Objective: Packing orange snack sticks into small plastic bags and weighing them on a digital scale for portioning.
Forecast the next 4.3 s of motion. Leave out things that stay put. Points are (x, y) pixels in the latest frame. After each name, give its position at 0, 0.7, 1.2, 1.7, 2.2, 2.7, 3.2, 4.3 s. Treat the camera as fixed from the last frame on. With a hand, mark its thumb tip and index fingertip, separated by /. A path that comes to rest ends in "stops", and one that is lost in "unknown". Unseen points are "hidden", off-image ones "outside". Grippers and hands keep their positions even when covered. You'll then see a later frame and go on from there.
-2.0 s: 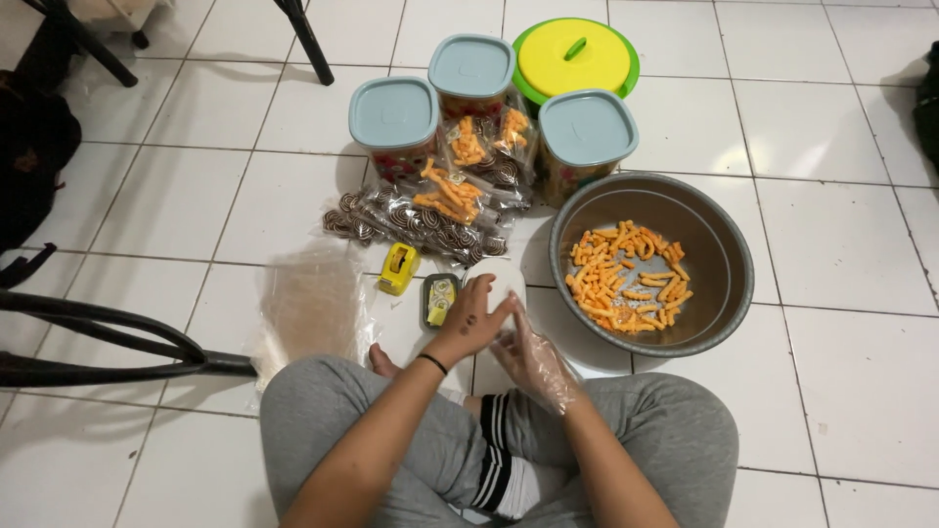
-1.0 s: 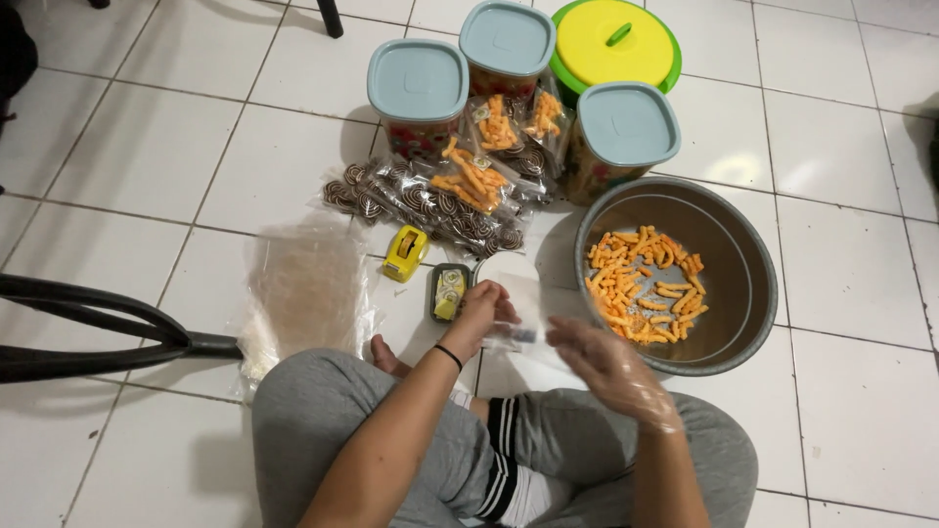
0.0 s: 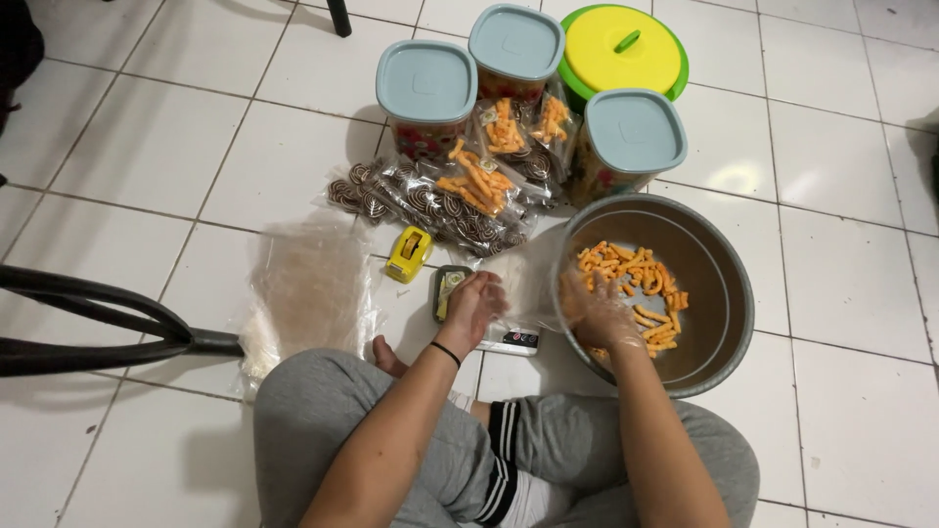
handful of orange snack sticks: hidden (590, 303) (657, 275) (602, 275) (609, 302) (590, 296) (593, 268) (588, 278)
right hand: (563, 323)/(572, 277) (586, 320)/(598, 297) (620, 277)/(626, 266) (576, 279)/(582, 269) (596, 315)/(589, 283) (592, 317)/(580, 286) (577, 284)/(585, 265) (599, 311)/(610, 314)

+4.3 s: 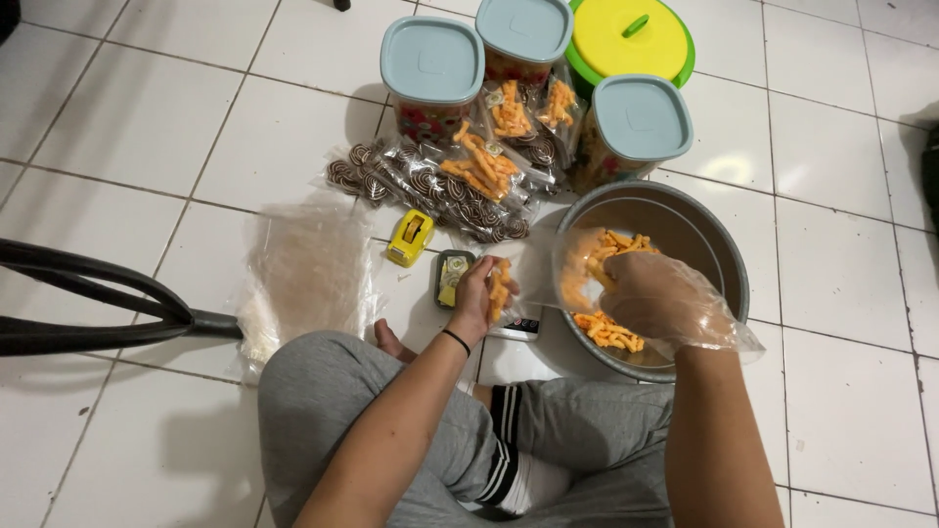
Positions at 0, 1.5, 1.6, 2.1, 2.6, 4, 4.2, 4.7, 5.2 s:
small clear plastic bag: (537, 273) (534, 273) (534, 275) (534, 278) (529, 279) (534, 291) (536, 292) (540, 291) (538, 281)
handful of orange snack sticks: (594, 268) (507, 286) (506, 287) (507, 283) (496, 288) (508, 292) (511, 297) hidden hidden
handful of orange snack sticks: hidden hidden hidden hidden (598, 312) (579, 277) (571, 283) (536, 304) hidden
left hand: (486, 255)/(499, 260) (500, 248)/(513, 266) (499, 248)/(508, 269) (495, 249)/(504, 264) (483, 258)/(494, 268) (500, 259)/(509, 272) (507, 256)/(518, 269) (515, 252)/(521, 270) (503, 263)/(498, 273)
right hand: (605, 302)/(615, 305) (553, 284)/(539, 256) (547, 306)/(537, 284) (578, 285)/(571, 280) (577, 322)/(611, 310) (579, 298)/(573, 276) (568, 309)/(564, 268) (581, 276)/(576, 254) (597, 315)/(599, 295)

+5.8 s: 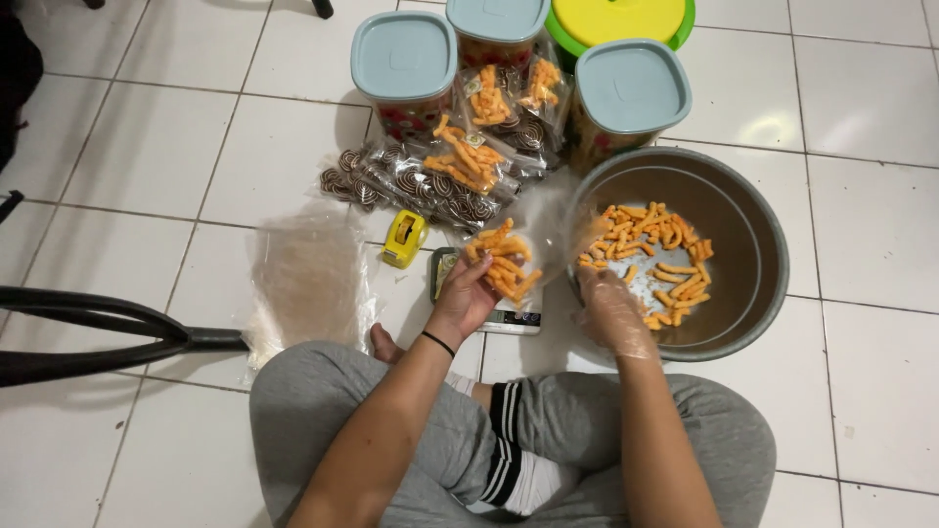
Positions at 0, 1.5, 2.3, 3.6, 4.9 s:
small clear plastic bag: (521, 248) (519, 275) (513, 270) (496, 299) (519, 250)
left hand: (488, 258)/(488, 238) (486, 253)/(499, 269) (471, 245)/(486, 264) (501, 266)/(495, 276) (493, 227)/(472, 215)
right hand: (568, 316)/(577, 278) (553, 267)/(557, 267) (546, 270)/(550, 258) (508, 318)/(508, 296) (529, 300)/(557, 262)

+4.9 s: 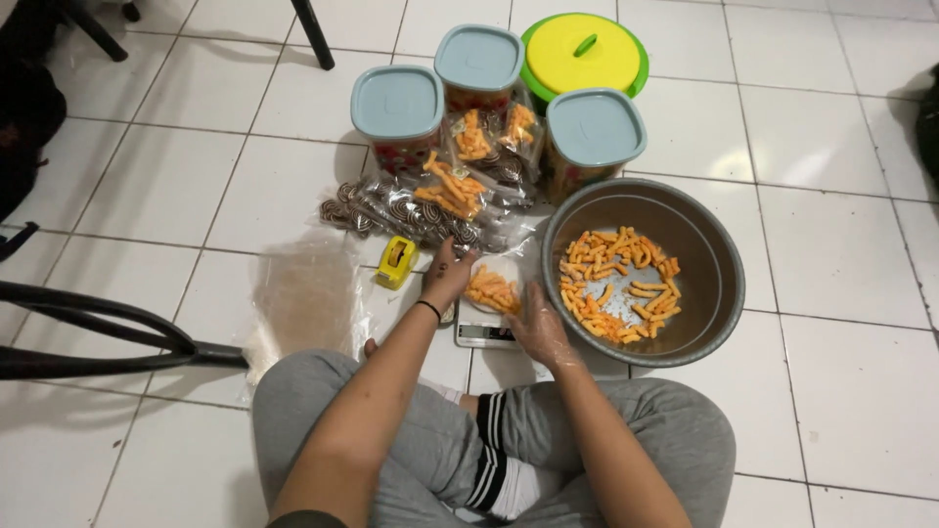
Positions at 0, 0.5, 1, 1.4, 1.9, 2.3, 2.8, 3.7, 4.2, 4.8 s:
small clear plastic bag: (499, 274) (497, 275) (498, 275) (499, 276) (494, 282) (509, 296) (610, 272) (612, 277) (615, 277) (607, 277)
left hand: (474, 253)/(456, 244) (441, 282)/(441, 279) (458, 284)/(459, 281) (459, 286)/(458, 285) (461, 291)/(461, 287) (490, 292)/(466, 267) (584, 288)/(578, 279) (600, 283)/(602, 268) (602, 281)/(602, 257) (605, 270)/(597, 269)
right hand: (508, 320)/(534, 284) (523, 327)/(517, 283) (519, 300)/(530, 261) (517, 309)/(531, 283) (508, 296)/(519, 295) (526, 295)/(526, 292) (609, 311)/(617, 294) (630, 285)/(625, 296) (633, 273)/(622, 285) (628, 284)/(625, 288)

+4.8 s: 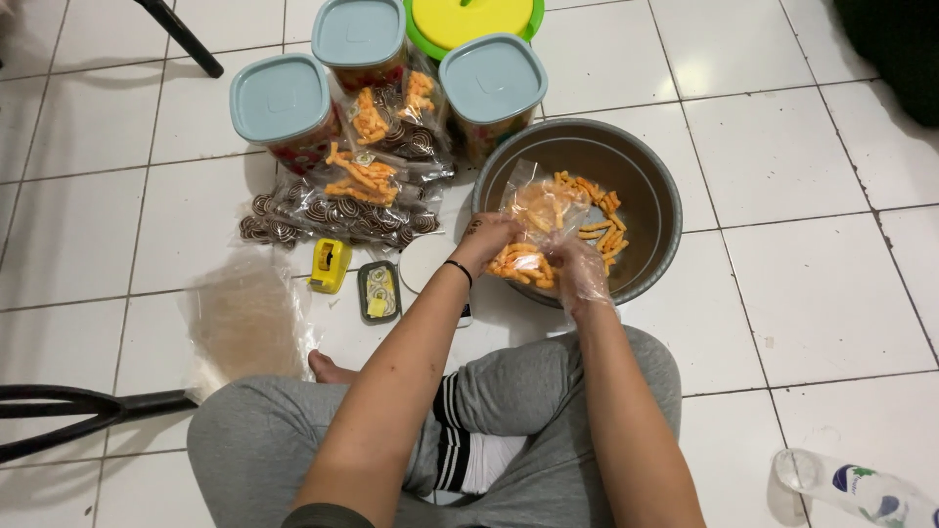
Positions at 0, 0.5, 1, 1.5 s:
small clear plastic bag: (534, 232) (533, 251) (533, 244) (461, 264)
left hand: (526, 226)/(521, 227) (531, 236)/(529, 238) (511, 230)/(520, 238) (421, 248)/(434, 257)
right hand: (548, 236)/(550, 241) (562, 238)/(557, 242) (572, 216)/(564, 221) (494, 257)/(495, 242)

